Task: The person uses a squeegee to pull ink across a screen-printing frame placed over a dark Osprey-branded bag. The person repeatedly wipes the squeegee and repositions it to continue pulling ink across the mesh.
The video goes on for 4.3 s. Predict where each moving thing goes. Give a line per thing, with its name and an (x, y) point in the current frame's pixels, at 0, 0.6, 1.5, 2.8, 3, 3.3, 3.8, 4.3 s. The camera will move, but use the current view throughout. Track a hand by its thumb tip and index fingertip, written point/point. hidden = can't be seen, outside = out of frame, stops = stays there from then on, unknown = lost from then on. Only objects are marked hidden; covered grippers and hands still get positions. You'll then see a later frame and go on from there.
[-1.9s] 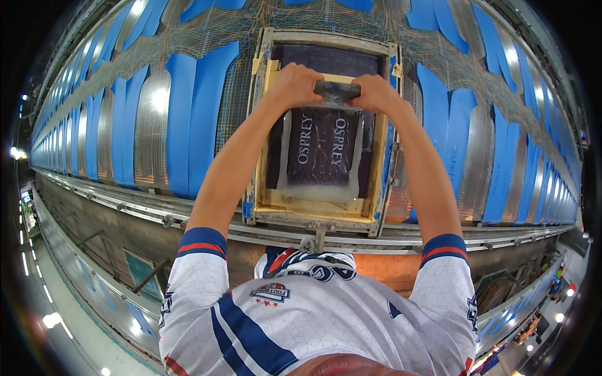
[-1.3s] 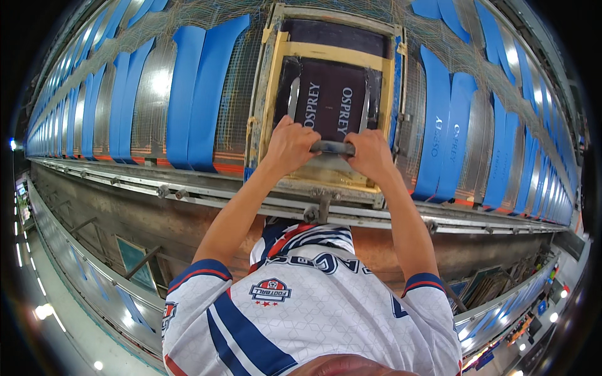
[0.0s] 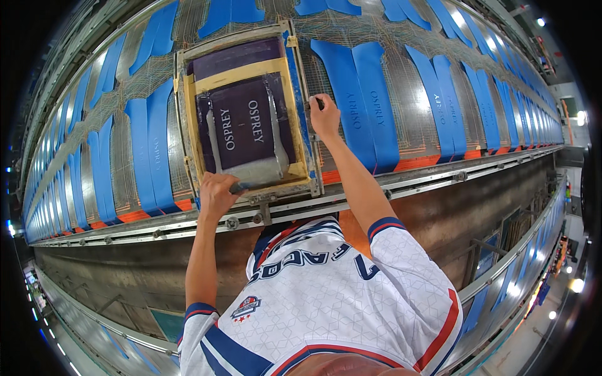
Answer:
dark-handled squeegee: (231, 188) (249, 97) (251, 110) (247, 87) (246, 80) (250, 99) (251, 171) (214, 177)
screen-printing frame with Osprey stencil: (245, 115) (246, 119) (246, 119) (246, 119) (246, 119) (246, 119) (259, 114) (227, 117)
left hand: (243, 189)/(237, 181) (237, 111)/(231, 103) (241, 123)/(235, 115) (238, 101)/(233, 91) (237, 92)/(233, 83) (241, 112)/(235, 104) (251, 175)/(249, 169) (214, 180)/(212, 170)
right hand: (313, 98)/(314, 98) (268, 88)/(275, 83) (265, 117)/(267, 109) (262, 93)/(262, 88) (259, 88)/(260, 81) (263, 107)/(265, 99) (319, 98)/(330, 93) (291, 87)/(298, 90)

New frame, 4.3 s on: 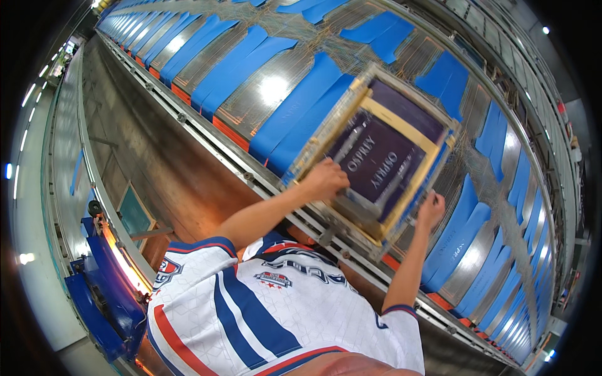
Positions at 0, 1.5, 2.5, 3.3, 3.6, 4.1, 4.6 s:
dark-handled squeegee: (337, 188) (339, 102) (297, 153) (335, 110) (297, 146) (277, 139) (211, 99)
screen-printing frame with Osprey stencil: (376, 157) (322, 121) (322, 121) (322, 121) (322, 121) (324, 125) (260, 77)
left hand: (334, 190)/(341, 183) (323, 103)/(325, 96) (287, 148)/(288, 139) (317, 114)/(320, 104) (287, 148)/(292, 137) (271, 142)/(279, 135) (212, 105)/(216, 97)
right hand: (430, 189)/(429, 193) (339, 116)/(347, 112) (305, 162)/(312, 156) (333, 124)/(342, 120) (318, 148)/(331, 144) (377, 145)/(377, 153) (303, 91)/(305, 98)

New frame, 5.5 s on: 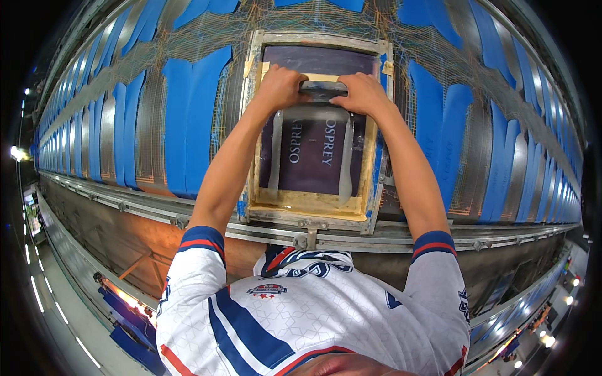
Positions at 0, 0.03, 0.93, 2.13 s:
dark-handled squeegee: (323, 87) (326, 91) (326, 91) (335, 158)
left hand: (310, 103)/(303, 91) (312, 102)/(305, 90) (310, 103)/(303, 90) (317, 164)/(311, 158)
right hand: (336, 102)/(343, 89) (337, 103)/(343, 90) (340, 105)/(342, 91) (346, 165)/(345, 153)

